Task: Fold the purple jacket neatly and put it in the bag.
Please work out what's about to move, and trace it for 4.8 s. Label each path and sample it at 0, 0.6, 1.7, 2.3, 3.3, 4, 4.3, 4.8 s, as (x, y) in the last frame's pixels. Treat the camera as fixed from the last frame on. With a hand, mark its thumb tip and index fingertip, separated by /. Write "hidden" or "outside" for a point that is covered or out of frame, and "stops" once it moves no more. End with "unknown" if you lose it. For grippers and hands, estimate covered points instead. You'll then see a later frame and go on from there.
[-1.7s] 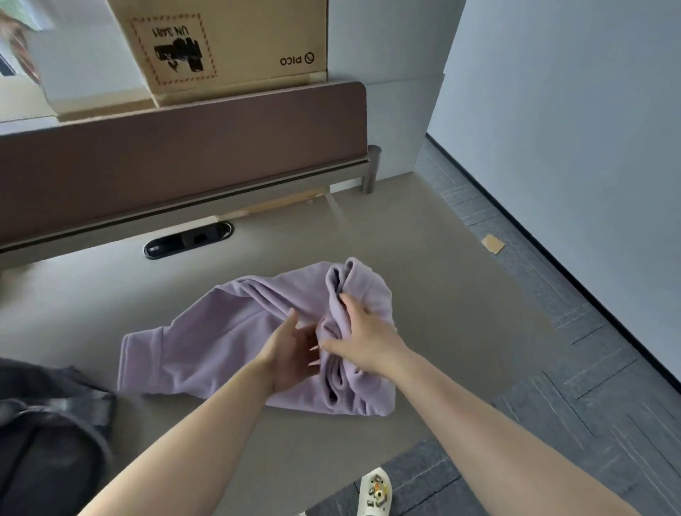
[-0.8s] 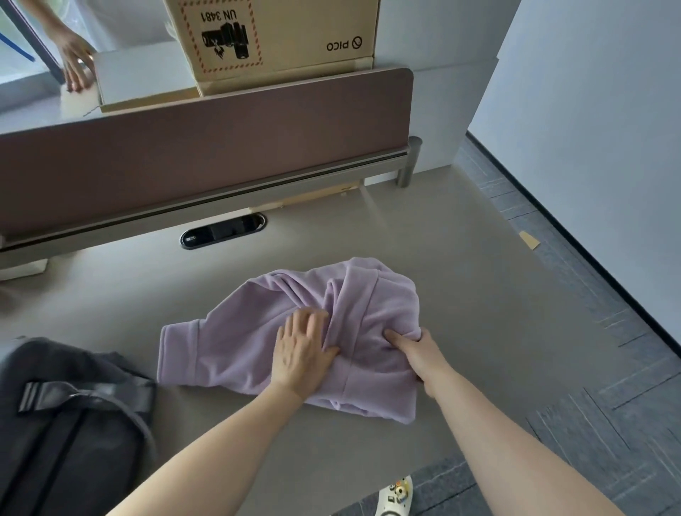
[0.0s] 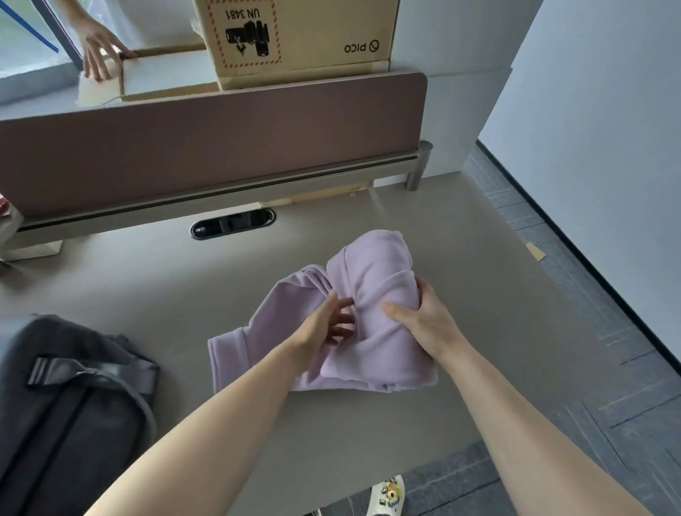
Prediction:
purple jacket: (346, 317) (288, 322) (275, 320) (277, 328) stops
left hand: (339, 291)/(359, 306) (251, 319)/(268, 333) (252, 280)/(254, 275) (235, 274)/(234, 272) (246, 267)/(251, 265) (243, 308)/(213, 293) (236, 289)/(230, 294) (258, 333)/(209, 346)
right hand: (383, 304)/(401, 278) (286, 317)/(266, 305) (239, 400)/(249, 356) (277, 397)/(274, 391) (288, 329)/(295, 326) (294, 307)/(327, 286) (311, 324)/(323, 293) (300, 302)/(314, 300)

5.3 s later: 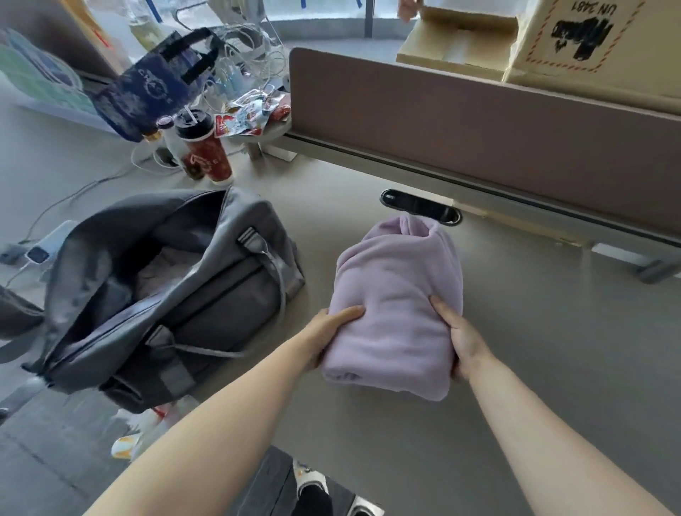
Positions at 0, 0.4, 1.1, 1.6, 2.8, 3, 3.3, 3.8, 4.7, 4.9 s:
purple jacket: (396, 309) (264, 229) (100, 248) (127, 266) (129, 270) (94, 264) (117, 267) (120, 262) (129, 268) (123, 268)
gray duffel bag: (160, 293) (160, 293) (160, 293) (172, 334) (125, 317) (186, 319) (188, 311) (176, 304) (193, 310) (178, 308)
left hand: (371, 310)/(358, 316) (229, 241)/(236, 244) (75, 221)/(102, 240) (118, 245)/(126, 219) (126, 222)/(145, 219) (128, 226)/(134, 228) (127, 219)/(122, 226) (99, 217)/(106, 205) (88, 270)/(105, 275) (69, 264)/(86, 278)
right hand: (425, 296)/(410, 312) (308, 215)/(289, 232) (135, 244)/(130, 256) (196, 291)/(192, 283) (160, 263)/(168, 239) (87, 263)/(105, 239) (88, 276)/(116, 259) (77, 272)/(118, 255) (97, 301)/(127, 267) (91, 297)/(125, 265)

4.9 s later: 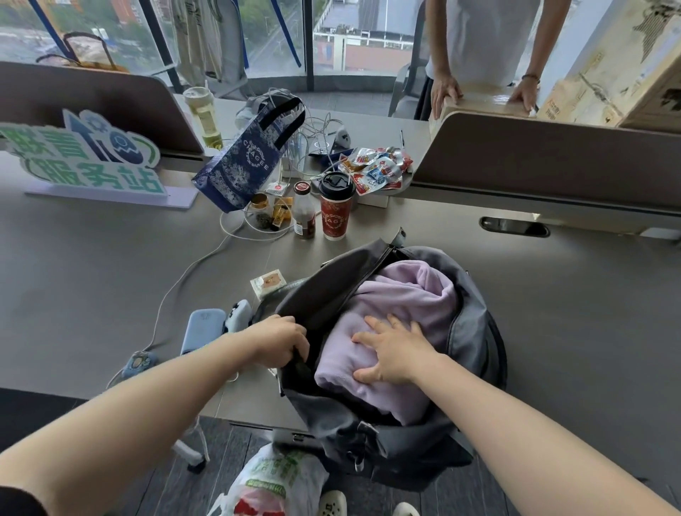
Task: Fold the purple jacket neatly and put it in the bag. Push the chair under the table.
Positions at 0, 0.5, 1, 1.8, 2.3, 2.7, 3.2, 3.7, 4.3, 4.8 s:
purple jacket: (385, 335) (389, 335) (404, 329) (396, 332) (405, 327) stops
gray duffel bag: (388, 367) (389, 368) (400, 371) (389, 369) (384, 368) (432, 439) stops
left hand: (289, 350)/(306, 361) (301, 368)/(312, 369) (352, 403)/(347, 394) (372, 393)/(383, 358) (418, 333)/(410, 338) (569, 394)/(556, 390) outside unknown
right hand: (355, 376)/(352, 335) (363, 372)/(355, 336) (384, 384)/(372, 347) (463, 348)/(473, 364) (487, 342)/(487, 357) (597, 435)/(578, 429) outside unknown

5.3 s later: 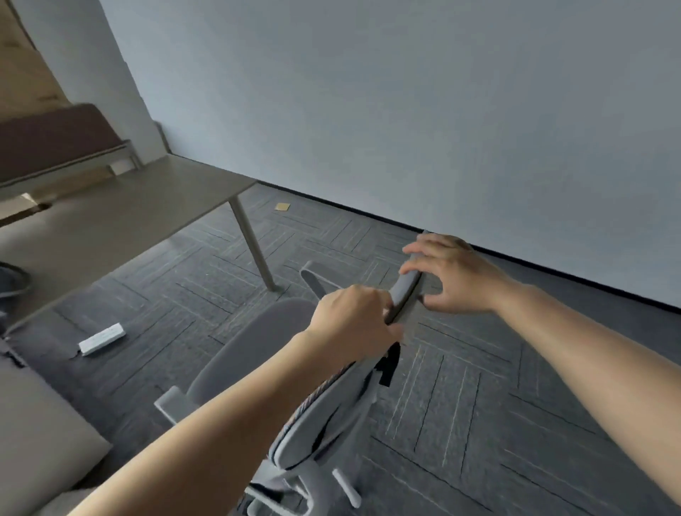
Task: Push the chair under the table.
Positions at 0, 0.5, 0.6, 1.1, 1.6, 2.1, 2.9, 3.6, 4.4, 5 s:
gray office chair with black strap: (319, 383) (322, 388) (316, 385) (270, 357) (239, 325) (223, 296) (212, 285) (211, 283) (131, 327) (131, 327)
left hand: (402, 319)/(390, 310) (396, 328)/(361, 338) (386, 322)/(348, 332) (301, 283)/(275, 293) (225, 243)/(203, 250) (206, 205)/(185, 210) (169, 192)/(150, 198) (161, 177)/(147, 182) outside outside
right hand: (421, 299)/(402, 274) (412, 303)/(402, 286) (401, 299)/(393, 282) (321, 267)/(323, 249) (252, 232)/(257, 216) (227, 196)/(231, 182) (196, 185)/(201, 174) (179, 165)/(178, 166) outside outside

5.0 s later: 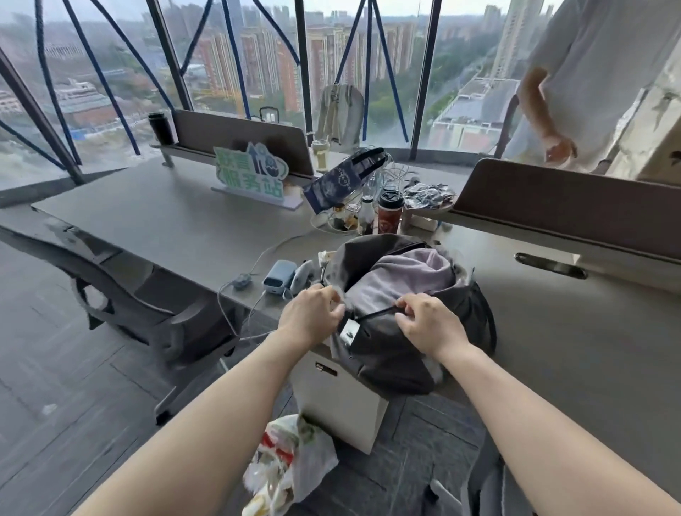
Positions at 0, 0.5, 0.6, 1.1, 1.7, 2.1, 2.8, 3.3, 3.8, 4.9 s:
purple jacket: (399, 279) (399, 279) (399, 279) (397, 279) (360, 272) (273, 282) outside outside outside outside
gray duffel bag: (410, 314) (410, 314) (402, 309) (397, 310) (364, 298) (279, 311) outside outside outside outside
left hand: (341, 301)/(337, 299) (351, 264)/(339, 250) (352, 264)/(336, 246) (344, 255)/(343, 264) (301, 253)/(304, 263) (205, 264)/(207, 282) outside outside outside outside
right hand: (399, 313)/(398, 306) (438, 284)/(473, 271) (439, 286)/(475, 279) (451, 271)/(449, 282) (414, 223)/(406, 228) (312, 211)/(303, 217) outside outside outside outside

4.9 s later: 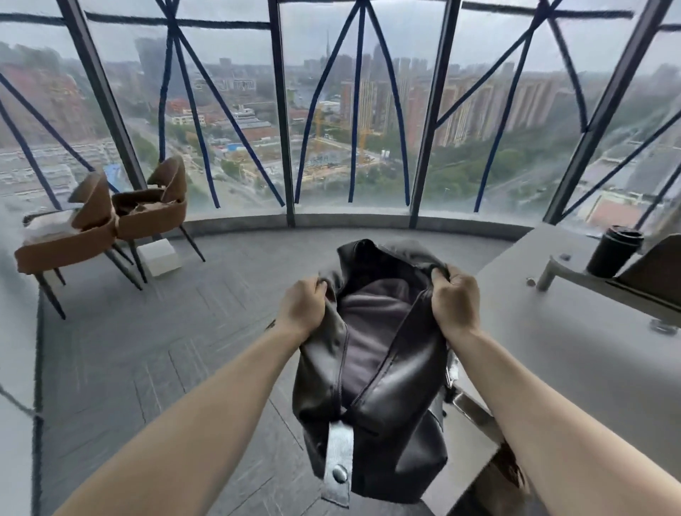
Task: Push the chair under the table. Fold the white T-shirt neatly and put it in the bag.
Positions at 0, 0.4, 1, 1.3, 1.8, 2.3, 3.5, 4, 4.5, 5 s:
purple jacket: (372, 330) (355, 271) (389, 216) (413, 201) (462, 189) (541, 180) (587, 242) (587, 242) hidden hidden
gray duffel bag: (372, 370) (348, 301) (380, 236) (401, 218) (447, 205) (526, 194) (584, 247) (584, 247) hidden hidden
left hand: (320, 283)/(323, 296) (322, 229)/(323, 239) (370, 181)/(371, 188) (399, 167)/(399, 174) (455, 155)/(454, 162) (538, 148)/(540, 154) (593, 199)/(597, 204) (589, 170)/(593, 173) (635, 161)/(638, 163) outside
right hand: (434, 270)/(422, 271) (404, 232)/(395, 238) (426, 189)/(419, 190) (445, 179)/(439, 181) (496, 169)/(490, 175) (578, 157)/(565, 157) (604, 203)/(617, 205) (595, 175)/(604, 175) (639, 167)/(648, 167) outside

